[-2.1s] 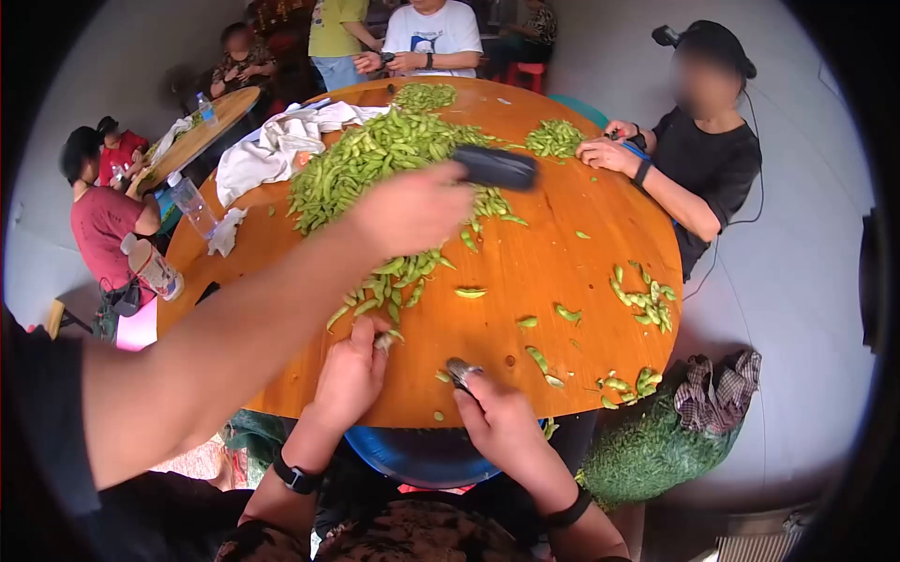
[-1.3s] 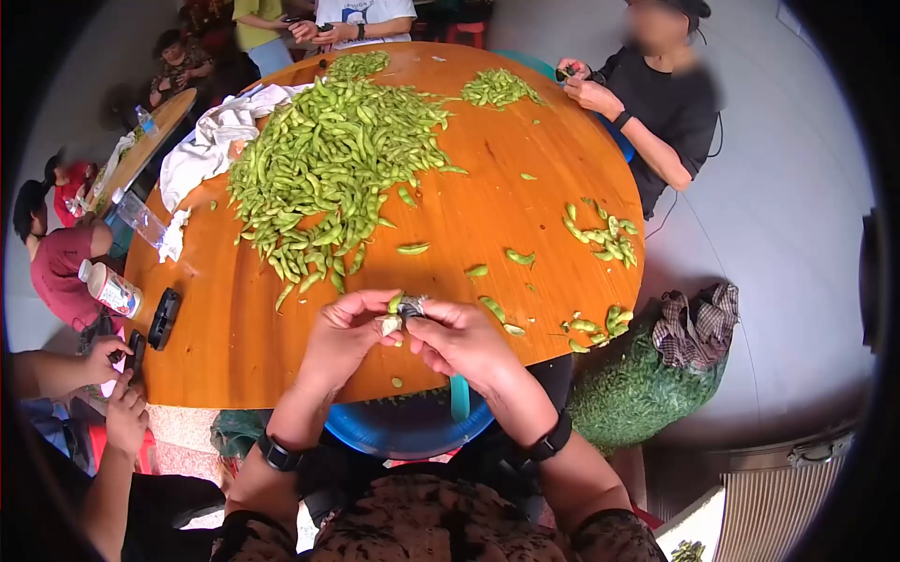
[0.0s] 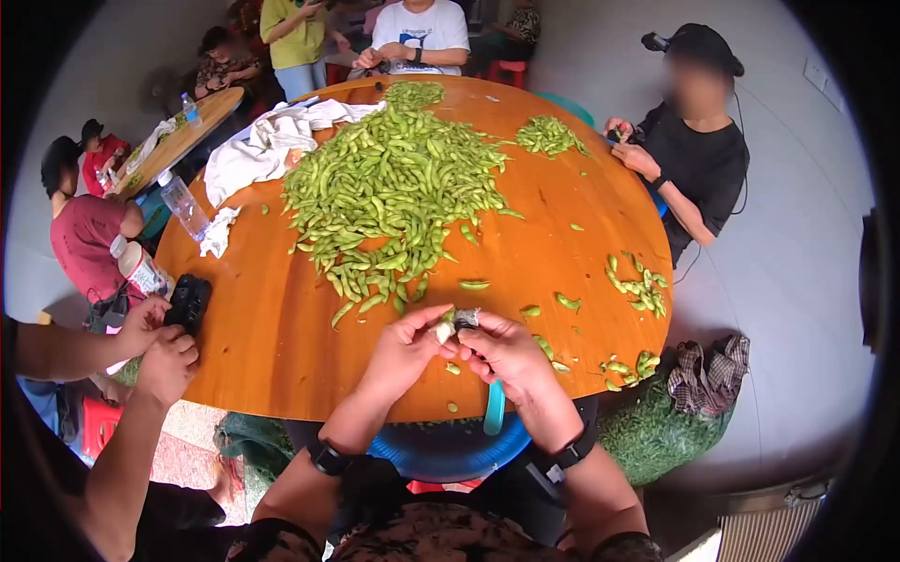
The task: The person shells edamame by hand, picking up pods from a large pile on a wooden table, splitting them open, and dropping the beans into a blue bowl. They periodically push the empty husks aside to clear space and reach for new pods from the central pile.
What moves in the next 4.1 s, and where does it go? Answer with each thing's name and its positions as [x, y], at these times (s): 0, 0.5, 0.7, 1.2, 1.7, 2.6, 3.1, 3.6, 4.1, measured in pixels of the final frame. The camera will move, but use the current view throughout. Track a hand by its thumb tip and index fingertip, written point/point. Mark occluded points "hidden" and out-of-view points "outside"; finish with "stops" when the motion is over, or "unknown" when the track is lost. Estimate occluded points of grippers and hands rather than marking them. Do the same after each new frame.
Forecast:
small shelling knife with teal handle: [481, 354] [485, 362] [484, 360] [483, 356] [505, 355] [495, 358] [492, 361] [499, 351] [492, 351]
green edamame pod: [450, 318] [446, 321] [443, 316] [451, 310] [481, 306] hidden hidden hidden hidden
left hand: [440, 330]/[454, 311] [431, 317]/[446, 313] [419, 308]/[432, 309] [442, 324]/[443, 307] [433, 324]/[442, 318] [457, 344]/[459, 336] [461, 357]/[468, 355] [452, 345]/[460, 340] [458, 367]/[460, 337]
right hand: [462, 332]/[454, 332] [467, 337]/[457, 333] [470, 331]/[465, 326] [467, 332]/[462, 324] [496, 327]/[492, 320] [471, 351]/[476, 350] [469, 358]/[472, 361] [483, 349]/[492, 343] [472, 352]/[486, 346]

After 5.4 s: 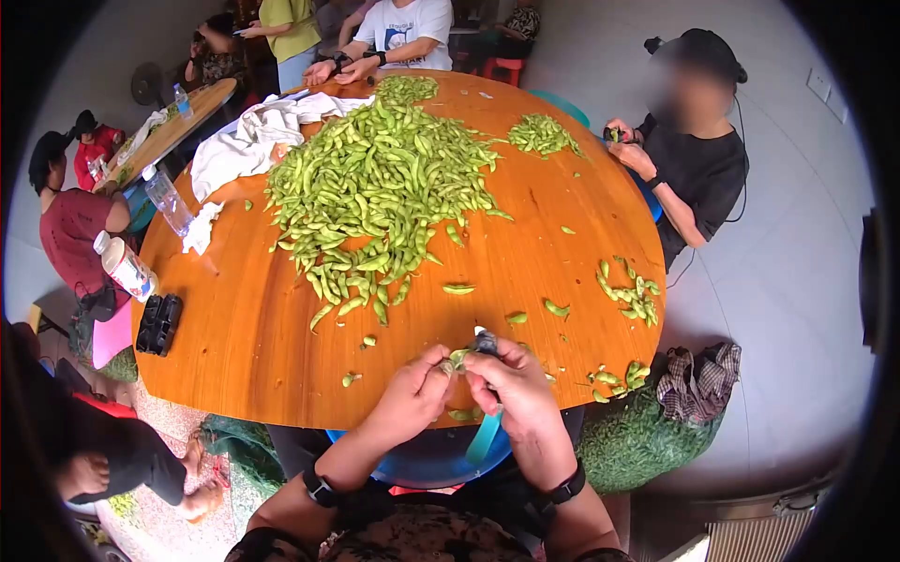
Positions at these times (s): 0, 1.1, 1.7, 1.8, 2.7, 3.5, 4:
small shelling knife with teal handle: [489, 385] [545, 376] [505, 374] [499, 371] [471, 360] [478, 359] [470, 367]
green edamame pod: [458, 358] [528, 353] hidden hidden hidden hidden hidden
green edamame pod: hidden hidden hidden [371, 282] [450, 341] [462, 335] [445, 340]
left hand: [447, 369]/[455, 372] [457, 397]/[451, 377] [370, 323]/[384, 308] [375, 320]/[386, 307] [444, 359]/[451, 329] [437, 360]/[457, 315] [430, 360]/[444, 321]
right hand: [469, 355]/[475, 363] [534, 382]/[543, 370] [501, 392]/[503, 377] [493, 390]/[493, 373] [459, 365]/[452, 357] [467, 364]/[461, 361] [454, 365]/[445, 358]

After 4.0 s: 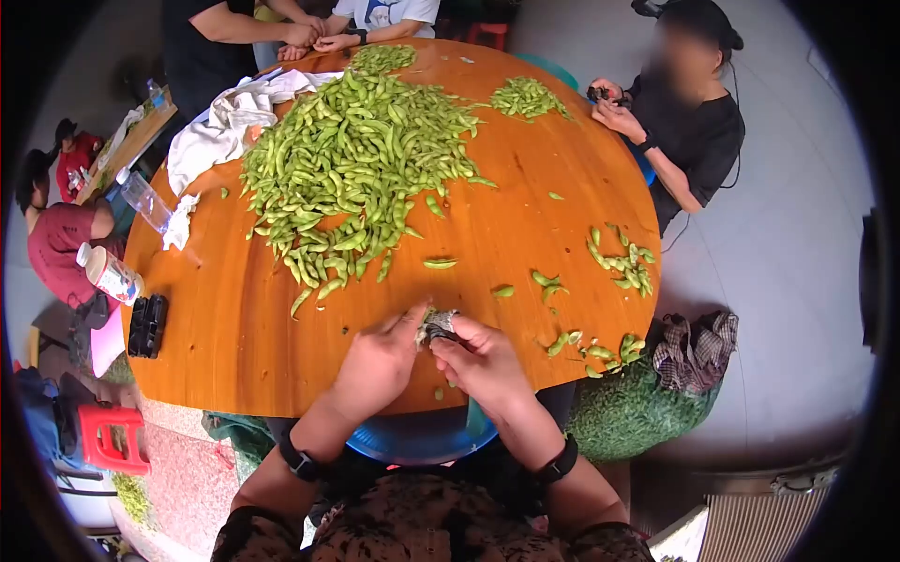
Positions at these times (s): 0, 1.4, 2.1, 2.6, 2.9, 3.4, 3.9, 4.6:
small shelling knife with teal handle: [453, 348] [456, 353] [452, 356] [509, 320] [470, 380] [463, 431] [512, 435] [489, 419]
green edamame pod: [426, 320] [432, 331] [427, 326] [487, 302] hidden hidden hidden hidden
left hand: [412, 342]/[423, 301] [421, 348]/[434, 326] [416, 337]/[427, 322] [395, 347]/[409, 326] [413, 391]/[421, 374] [400, 464]/[412, 449] [395, 512]/[406, 507] [328, 305]/[323, 294]
right hand: [436, 346]/[426, 339] [446, 358]/[435, 349] [434, 350]/[425, 344] [498, 330]/[494, 311] [464, 388]/[470, 375] [468, 452]/[472, 445] [502, 441]/[509, 449] [471, 415]/[467, 409]

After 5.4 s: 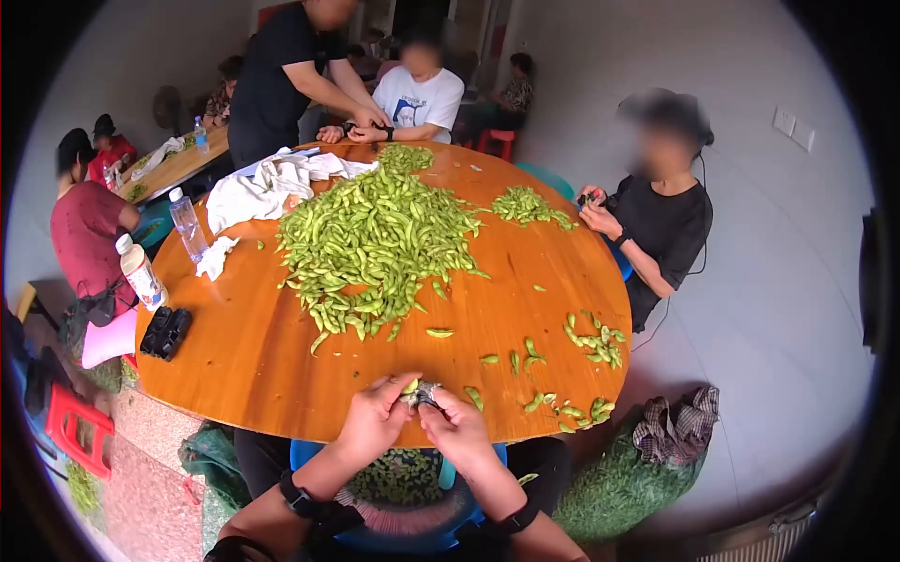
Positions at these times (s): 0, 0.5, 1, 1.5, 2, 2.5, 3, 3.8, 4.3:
small shelling knife with teal handle: [435, 416] [440, 404] [433, 403] [511, 408] [517, 399] [518, 403] [468, 400] [449, 410] [450, 423]
green edamame pod: [411, 388] [413, 379] [404, 386] [509, 360] stops
plump green edamame pod: [439, 333] [439, 333] [439, 333] [439, 333] [461, 355] [483, 388] stops
green edamame pod: hidden hidden hidden hidden hidden [402, 271] [439, 365] [426, 374] [430, 387]
left hand: [404, 405]/[420, 378] [404, 384]/[411, 371] [395, 391]/[407, 382] [406, 437]/[417, 431] [446, 360]/[454, 347] [392, 295]/[406, 288] [426, 387]/[441, 365] [420, 391]/[429, 375] [419, 384]/[434, 371]
right hand: [421, 410]/[412, 403] [427, 399]/[422, 391] [420, 398]/[415, 393] [515, 376]/[512, 380] [508, 386]/[506, 392] [511, 389]/[506, 391] [454, 390]/[445, 385] [438, 390]/[435, 390] [434, 384]/[430, 382]

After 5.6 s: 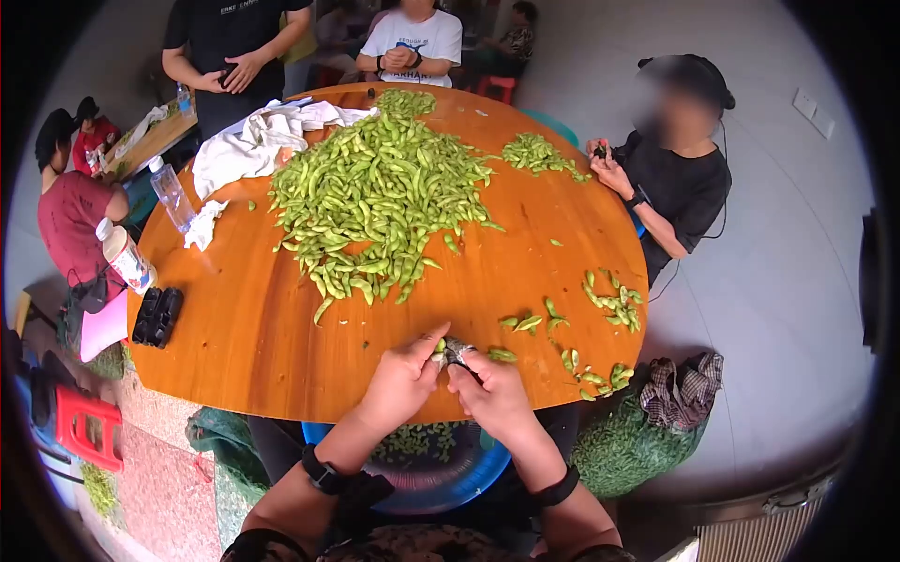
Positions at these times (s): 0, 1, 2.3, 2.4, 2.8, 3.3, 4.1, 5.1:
small shelling knife with teal handle: [465, 371] [469, 374] [460, 363] [471, 374] [566, 338] [491, 359] [468, 394] [507, 365]
green edamame pod: [442, 346] [440, 344] [429, 349] [442, 346] [557, 310] hidden hidden hidden
green edamame pod: hidden hidden hidden hidden hidden [360, 275] [448, 367] [453, 382]
left hand: [434, 362]/[446, 327] [433, 347]/[443, 333] [412, 358]/[420, 338] [437, 369]/[444, 353] [449, 386]/[458, 372] [358, 292]/[365, 280] [419, 375]/[443, 344] [349, 292]/[360, 280]
right hand: [454, 375]/[453, 369] [450, 361]/[442, 357] [433, 370]/[439, 357] [444, 358]/[443, 350] [553, 344]/[565, 329] [489, 367]/[489, 350] [454, 382]/[448, 384] [505, 367]/[505, 352]

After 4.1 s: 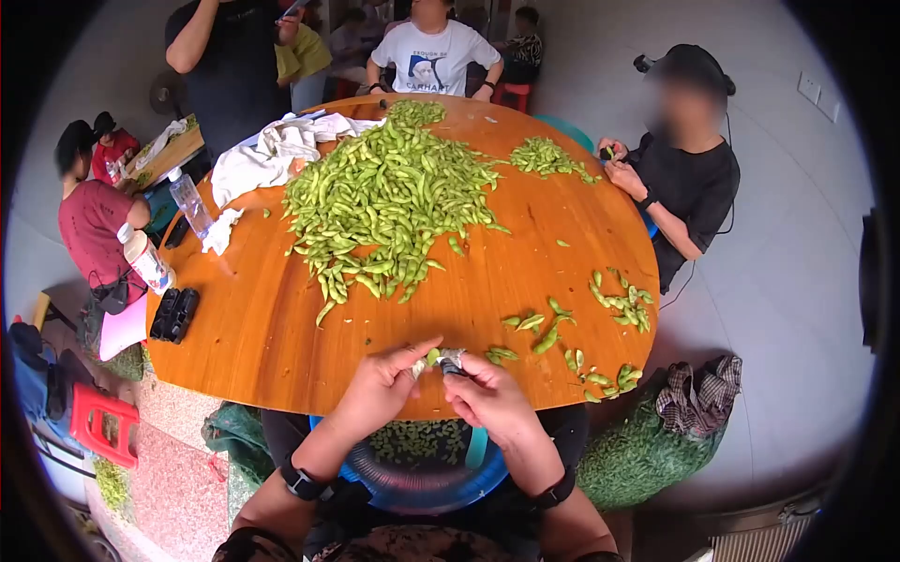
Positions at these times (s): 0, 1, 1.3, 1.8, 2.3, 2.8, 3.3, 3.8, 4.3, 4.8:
small shelling knife with teal handle: [461, 389] [504, 362] [473, 375] [466, 389] [456, 392] [469, 389] [455, 384] [460, 379] [536, 372] [468, 361]
green edamame pod: hidden [353, 265] [426, 326] [440, 355] [431, 356] [424, 354] [427, 350] [436, 346] [494, 303] [494, 303]
left hand: [414, 370]/[438, 339] [353, 291]/[364, 281] [413, 338]/[422, 324] [426, 376]/[441, 348] [426, 377]/[433, 350] [416, 353]/[432, 340] [421, 352]/[437, 342] [419, 366]/[437, 361] [362, 344]/[371, 332] [323, 324]/[327, 311]
right hand: [447, 377]/[442, 379] [501, 365]/[502, 349] [462, 371]/[457, 363] [452, 388]/[445, 379] [444, 376]/[437, 371] [450, 366]/[438, 369] [441, 372]/[433, 364] [449, 367]/[445, 362] [533, 349]/[530, 356] [462, 374]/[458, 354]

